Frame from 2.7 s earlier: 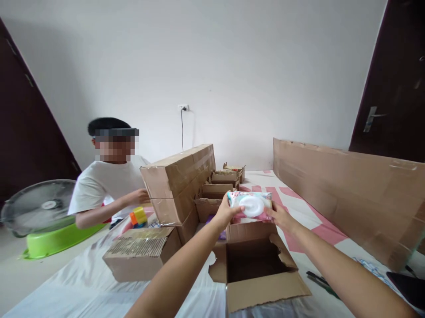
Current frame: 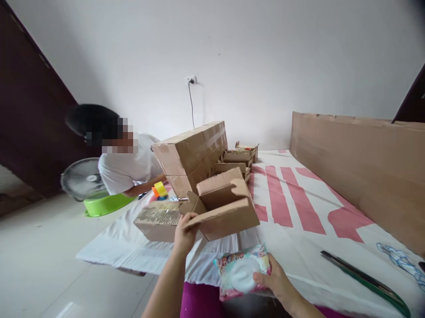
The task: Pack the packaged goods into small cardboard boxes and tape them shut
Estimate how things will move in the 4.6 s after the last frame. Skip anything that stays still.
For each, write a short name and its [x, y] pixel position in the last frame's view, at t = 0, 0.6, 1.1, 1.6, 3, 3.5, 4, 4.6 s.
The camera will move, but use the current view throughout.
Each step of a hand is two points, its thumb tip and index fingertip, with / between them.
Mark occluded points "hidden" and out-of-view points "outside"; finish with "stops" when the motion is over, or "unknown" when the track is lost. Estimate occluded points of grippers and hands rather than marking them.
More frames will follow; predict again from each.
open small cardboard box with notched flap: [222, 206] [250, 211] [249, 211] [249, 211] [228, 213] stops
pink and teal wet wipes pack: [244, 273] [241, 258] [240, 258] [242, 254] [242, 254] [242, 254] [242, 254] [239, 246]
small blue-edged label sticker: hidden hidden hidden hidden [259, 280] [301, 280] outside hidden
left hand: [201, 221]/[198, 219] [226, 238]/[212, 217] [226, 231]/[227, 213] [222, 223]/[225, 220] [251, 280]/[260, 283] [270, 283]/[278, 284] [256, 270]/[263, 270] [225, 255]/[236, 236]
right hand: [255, 276]/[254, 258] [254, 250]/[258, 234] [256, 250]/[256, 242] [267, 229]/[270, 220] [262, 275]/[267, 279] [305, 276]/[310, 274] outside [303, 260]/[300, 261]

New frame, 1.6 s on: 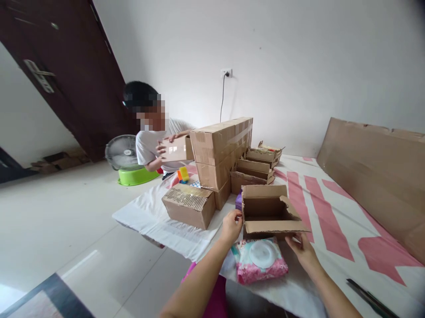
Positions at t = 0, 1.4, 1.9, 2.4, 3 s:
open small cardboard box with notched flap: [269, 214] [252, 211] stops
pink and teal wet wipes pack: [260, 260] [260, 260] [260, 260] [260, 260] [255, 247]
small blue-edged label sticker: hidden [280, 288] [324, 303] outside hidden
left hand: [240, 219]/[243, 216] [270, 285]/[281, 292] [290, 294]/[300, 299] [275, 277]/[283, 279] [239, 251]/[252, 236]
right hand: [287, 237]/[289, 229] [284, 284]/[287, 289] [330, 300]/[335, 299] outside [326, 282]/[323, 281]

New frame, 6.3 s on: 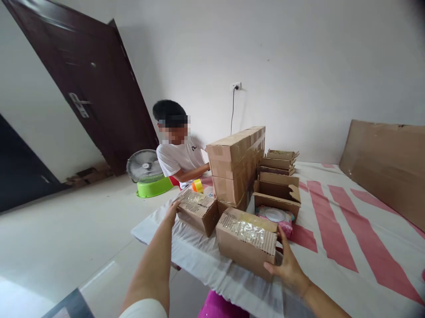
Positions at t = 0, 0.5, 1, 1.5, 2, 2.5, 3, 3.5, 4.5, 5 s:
taped small cardboard box with torn top: [248, 243] [305, 272] [340, 292] [350, 300] [354, 302] [354, 299] [350, 295] stops
taped small cardboard box with torn top: [197, 211] [191, 222] [218, 235] [243, 234] stops
left hand: [178, 198]/[177, 198] [166, 217]/[165, 217] [196, 217]/[192, 215] [264, 273]/[260, 265] [287, 280]/[293, 281] [283, 284]/[284, 277] [285, 275]/[288, 271] [281, 270]/[286, 270] [285, 275]/[290, 272] [284, 269]/[287, 270]
right hand: [265, 262]/[279, 226] [329, 294]/[341, 257] outside/[366, 272] outside/[380, 314] outside outside outside outside outside outside

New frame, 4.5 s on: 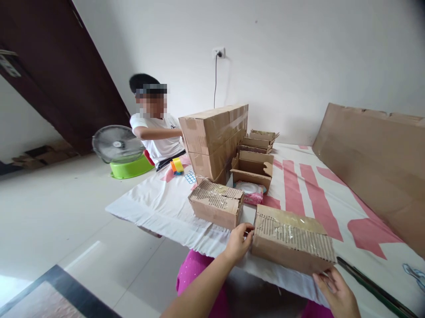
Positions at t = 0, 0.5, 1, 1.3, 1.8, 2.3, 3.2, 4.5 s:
green utility knife: [373, 288] [373, 288] [373, 288] [373, 288] [373, 288] [373, 288] [360, 272] [324, 227]
small blue-edged label sticker: hidden hidden [254, 280] [293, 315] outside outside hidden hidden
left hand: [250, 232]/[254, 229] [250, 228]/[253, 229] [248, 279]/[252, 280] [287, 309]/[292, 306] [277, 282]/[288, 285] unknown
right hand: [316, 273]/[319, 264] [316, 273]/[319, 264] [322, 282]/[318, 279] [288, 294]/[287, 309] outside/[423, 308] outside [352, 268]/[348, 257] [296, 231]/[292, 231]

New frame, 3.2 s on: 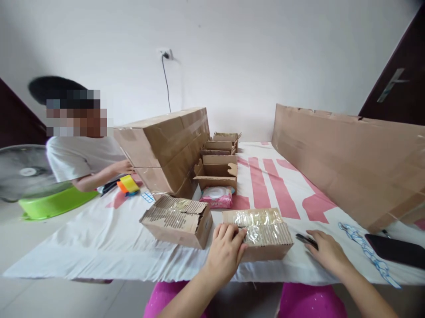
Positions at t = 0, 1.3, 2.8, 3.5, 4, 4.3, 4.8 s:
green utility knife: [312, 242] [276, 216] [303, 224] [302, 247] hidden hidden hidden
left hand: [244, 244]/[247, 231] [245, 245]/[244, 237] [251, 243]/[251, 225] [245, 259]/[252, 256] [251, 272]/[239, 248] [252, 271]/[242, 236] [235, 235]/[230, 221]
right hand: [307, 241]/[304, 233] [257, 226]/[254, 227] [313, 227]/[300, 218] [304, 249]/[294, 241] [272, 253]/[275, 252] [291, 233]/[290, 237] [293, 228]/[286, 215]

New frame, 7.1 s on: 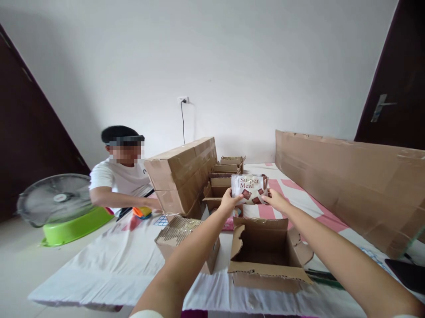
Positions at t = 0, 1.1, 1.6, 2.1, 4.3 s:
taped small cardboard box with torn top: [267, 254] [254, 250] [250, 218] [246, 232] [218, 214]
Super Meal pouches: [250, 189] [343, 241] [315, 250] [299, 259] [223, 226]
left hand: [245, 194]/[238, 190] [223, 227]/[226, 224] [222, 214]/[225, 210] [229, 243]/[235, 235] [234, 250]/[235, 243]
right hand: [259, 195]/[260, 193] [349, 259]/[345, 245] [321, 262]/[322, 257] [308, 272]/[307, 267] [231, 231]/[236, 226]

